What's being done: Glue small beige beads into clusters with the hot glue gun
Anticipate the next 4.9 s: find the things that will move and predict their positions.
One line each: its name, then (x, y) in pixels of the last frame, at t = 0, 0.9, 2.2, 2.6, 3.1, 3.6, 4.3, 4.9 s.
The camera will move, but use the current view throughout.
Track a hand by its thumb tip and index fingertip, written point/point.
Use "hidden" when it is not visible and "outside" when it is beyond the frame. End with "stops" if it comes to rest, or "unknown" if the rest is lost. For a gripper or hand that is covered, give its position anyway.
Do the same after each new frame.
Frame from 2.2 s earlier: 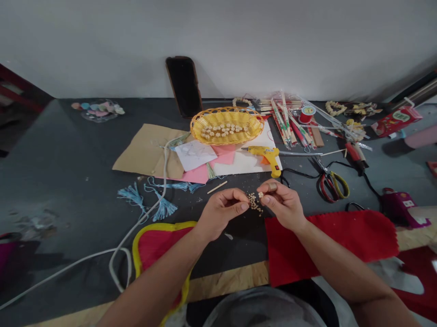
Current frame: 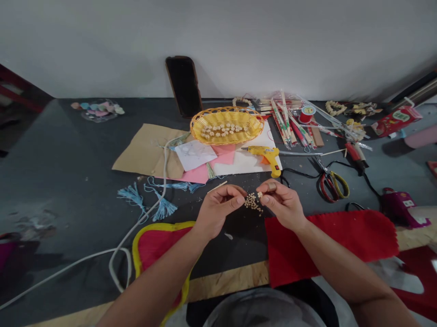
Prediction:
small beige bead cluster: (259, 194) (252, 205) (252, 202) (251, 202) (254, 200) (254, 198) (245, 194) (243, 191)
left hand: (246, 198)/(240, 201) (252, 205)/(253, 211) (252, 206)/(253, 205) (251, 205)/(252, 206) (252, 205)/(252, 202) (250, 200)/(251, 202) (247, 195)/(247, 196) (244, 193)/(244, 195)
right hand: (262, 197)/(258, 192) (253, 208)/(248, 203) (254, 207)/(251, 201) (254, 207)/(250, 201) (255, 205)/(253, 199) (255, 203)/(253, 198) (286, 174)/(284, 171) (275, 168)/(279, 162)

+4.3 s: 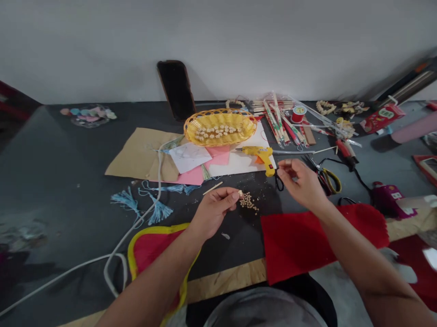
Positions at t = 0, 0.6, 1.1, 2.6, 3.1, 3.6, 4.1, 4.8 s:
yellow hot glue gun: (262, 155) (263, 156) (269, 158) (275, 187) (273, 188) (273, 188) (273, 187) (274, 183)
small beige bead cluster: (240, 193) (238, 191) (239, 192) (233, 187) stops
left hand: (242, 194)/(242, 195) (239, 192)/(239, 194) (240, 193)/(240, 194) (233, 188)/(233, 193) (234, 188)/(234, 196) (234, 189)/(234, 195) (234, 188)/(233, 197) (233, 187)/(233, 192)
right hand: (279, 172)/(278, 169) (269, 167)/(273, 161) (272, 165)/(273, 163) (279, 200)/(271, 202) (278, 201)/(271, 205) (278, 200)/(272, 206) (278, 200)/(273, 207) (283, 194)/(273, 199)

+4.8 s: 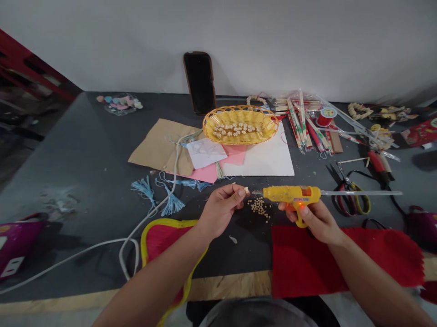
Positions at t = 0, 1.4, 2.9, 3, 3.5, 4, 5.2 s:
yellow hot glue gun: (294, 196) (285, 163) stops
small beige bead cluster: (247, 190) (253, 197) (264, 213) (264, 214) (264, 215) (263, 212) (263, 210)
left hand: (247, 191)/(246, 196) (255, 199)/(253, 202) (265, 213)/(262, 219) (265, 213)/(262, 220) (265, 215)/(262, 220) (264, 212)/(259, 218) (263, 212)/(259, 215)
right hand: (301, 207)/(288, 210) (272, 203)/(271, 205) (271, 217)/(269, 219) (270, 217)/(269, 220) (271, 217)/(269, 222) (275, 217)/(274, 210) (280, 210)/(277, 202)

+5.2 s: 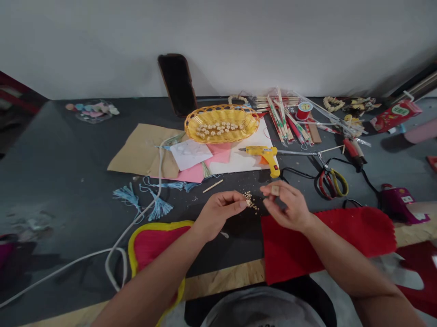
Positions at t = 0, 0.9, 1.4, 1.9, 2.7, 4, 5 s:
yellow hot glue gun: (266, 155) (265, 154) (307, 136) (309, 173) (273, 181) (272, 183) (270, 184)
small beige bead cluster: (249, 202) (243, 194) (241, 194) (234, 189) (231, 187) stops
left hand: (249, 203)/(246, 207) (243, 195)/(241, 197) (243, 196)/(240, 198) (233, 190)/(233, 195) (230, 189)/(229, 193) stops
right hand: (265, 200)/(261, 192) (266, 173)/(276, 159) (298, 166)/(302, 150) (290, 183)/(278, 180) (283, 188)/(272, 199) (281, 192)/(278, 206) (281, 192)/(274, 204)

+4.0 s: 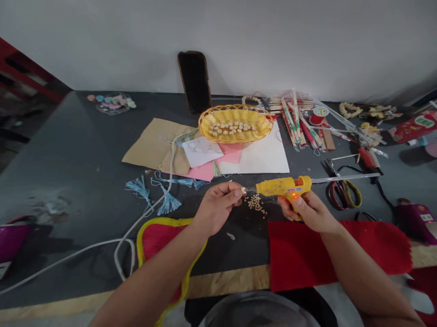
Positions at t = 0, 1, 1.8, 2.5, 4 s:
yellow hot glue gun: (287, 189) (286, 190) (279, 157) stops
small beige bead cluster: (244, 190) (243, 188) (242, 188) (248, 195) (258, 208)
left hand: (244, 192)/(240, 196) (243, 191)/(240, 194) (242, 190)/(240, 194) (250, 196)/(248, 199) (258, 209)/(257, 213)
right hand: (294, 198)/(289, 212) (295, 199)/(285, 210) (289, 161)/(292, 155) (265, 210)/(263, 214) (264, 211)/(265, 213)

